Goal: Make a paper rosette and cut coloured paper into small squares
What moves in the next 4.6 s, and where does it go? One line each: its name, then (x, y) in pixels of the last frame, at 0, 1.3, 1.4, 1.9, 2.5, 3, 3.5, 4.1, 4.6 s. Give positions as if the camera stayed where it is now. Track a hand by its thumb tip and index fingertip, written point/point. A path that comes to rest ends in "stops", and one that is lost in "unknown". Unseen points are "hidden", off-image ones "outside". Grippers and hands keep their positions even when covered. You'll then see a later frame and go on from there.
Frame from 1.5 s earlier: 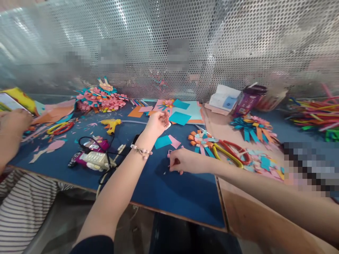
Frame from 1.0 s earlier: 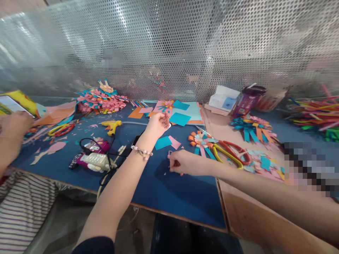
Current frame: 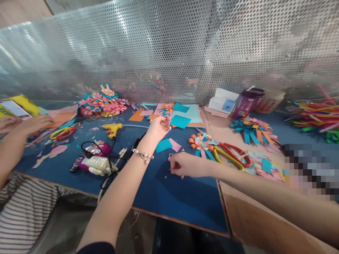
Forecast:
scissors with red and yellow handles: (223, 150) (223, 150) (223, 150) (223, 150) (223, 150) (223, 150) (251, 148) (257, 146) (271, 142)
left hand: (166, 120)/(167, 117) (188, 127)/(190, 135) (190, 125)/(194, 134) (193, 129)/(193, 133) (197, 134)/(199, 139) (172, 146)/(167, 147) (173, 144)/(164, 146) (176, 142)/(165, 145) (176, 142)/(165, 145)
right hand: (174, 173)/(175, 174) (191, 128)/(189, 131) (193, 127)/(191, 129) (194, 129)/(191, 132) (217, 130)/(216, 133) (267, 156)/(259, 157) (230, 154)/(239, 157) (242, 151)/(247, 152) (252, 148)/(254, 150)

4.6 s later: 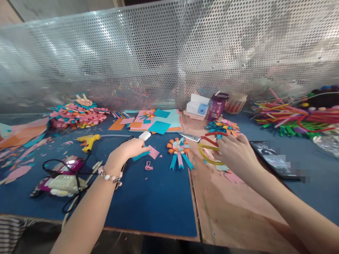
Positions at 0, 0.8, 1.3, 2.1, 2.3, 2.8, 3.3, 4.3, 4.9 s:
scissors with red and yellow handles: (207, 146) (173, 142) (171, 142) (172, 140) (170, 139) (171, 139) (172, 141) (174, 142) (174, 142)
left hand: (152, 149)/(142, 153) (172, 144)/(176, 138) (161, 143)/(165, 144) (165, 142)/(170, 136) (163, 141)/(172, 132) (165, 142)/(173, 129) (165, 142)/(174, 131) (167, 145)/(171, 136) (167, 145)/(173, 132)
right hand: (219, 148)/(221, 149) (193, 142)/(188, 148) (186, 157)/(177, 152) (183, 164)/(177, 165) (182, 163)/(180, 171) (201, 155)/(193, 148) (188, 165)/(183, 150) (187, 170)/(182, 149) (188, 170)/(181, 150)

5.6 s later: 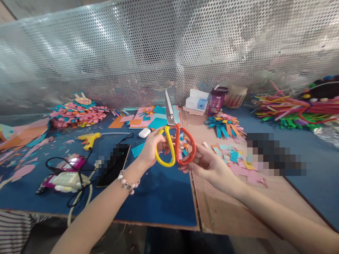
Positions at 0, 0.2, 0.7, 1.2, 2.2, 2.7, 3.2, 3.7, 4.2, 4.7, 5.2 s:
left hand: (167, 140)/(173, 128) (166, 140)/(172, 128) (165, 140)/(172, 129) (166, 141)/(173, 132) (164, 141)/(170, 135) (167, 140)/(170, 133) (169, 141)/(175, 134) (171, 142)/(178, 133) stops
right hand: (188, 164)/(182, 145) (190, 162)/(181, 145) (195, 162)/(191, 157) (194, 166)/(187, 163) (202, 155)/(196, 154) (211, 146)/(207, 148) (198, 154)/(192, 158) (195, 153)/(193, 162) (195, 153)/(193, 160) (195, 153)/(193, 162) (198, 152)/(193, 159)

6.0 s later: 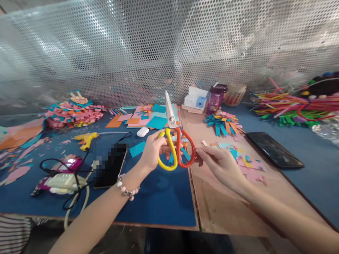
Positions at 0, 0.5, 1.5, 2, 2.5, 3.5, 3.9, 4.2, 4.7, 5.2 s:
right hand: (198, 151)/(195, 161) (197, 152)/(194, 162) (196, 152)/(194, 162) (200, 151)/(198, 163) (196, 152)/(196, 164) (200, 152)/(197, 163) (197, 155)/(196, 161) (198, 156)/(199, 163) (201, 153)/(201, 161) (202, 153)/(201, 158)

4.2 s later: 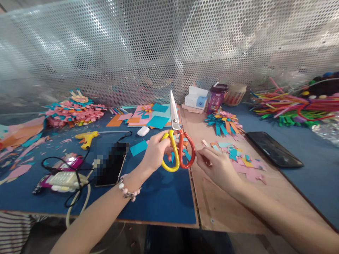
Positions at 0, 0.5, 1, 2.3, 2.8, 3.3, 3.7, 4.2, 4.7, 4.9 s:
scissors with red and yellow handles: (177, 141) (176, 139) (176, 139) (165, 132) (164, 132) (162, 129) (165, 130) (168, 134) stops
left hand: (172, 143)/(178, 134) (171, 142)/(177, 131) (170, 141)/(177, 131) (161, 135)/(166, 128) (161, 133)/(164, 129) (159, 132)/(164, 123) (160, 134)/(166, 124) (163, 135)/(169, 127) (164, 136)/(171, 129) (165, 137)/(171, 129)
right hand: (199, 155)/(200, 162) (201, 152)/(202, 159) (202, 152)/(202, 157) (209, 158)/(196, 156) unknown

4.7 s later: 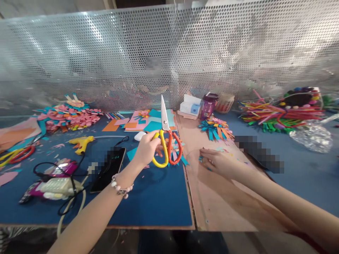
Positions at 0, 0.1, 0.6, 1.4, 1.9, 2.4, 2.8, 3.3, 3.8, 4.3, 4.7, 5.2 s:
scissors with red and yellow handles: (167, 139) (167, 139) (171, 143) (196, 154) (206, 152) (203, 159) stops
paper rosette with three ribbon tails: (175, 148) (175, 148) (175, 148) (175, 148) (174, 147) (170, 152) (170, 171) (170, 170) (171, 171) (170, 178) (171, 182) (172, 176)
small pink paper cutout: (147, 167) (147, 167) (147, 167) (147, 167) (147, 167) (147, 167) (147, 167) (147, 167) (145, 164) (148, 162) (157, 160) hidden
left hand: (162, 141)/(167, 133) (162, 141)/(168, 134) (167, 145)/(173, 137) (182, 145)/(193, 147) (170, 142)/(169, 141) (168, 144)/(167, 146) (169, 158)/(167, 161) (152, 154)/(152, 156) (146, 157)/(145, 161) (149, 156)/(147, 159) (159, 151)/(158, 153) (168, 164)/(166, 166)
right hand: (204, 159)/(198, 153) (205, 162)/(199, 157) (206, 168)/(198, 160) (208, 142)/(209, 152) (214, 142)/(216, 149) (216, 152)/(220, 156) (178, 175)/(171, 173) (177, 179)/(169, 177) (172, 158)/(171, 156) (175, 166)/(173, 154) (178, 171)/(175, 157) (184, 173)/(180, 156)

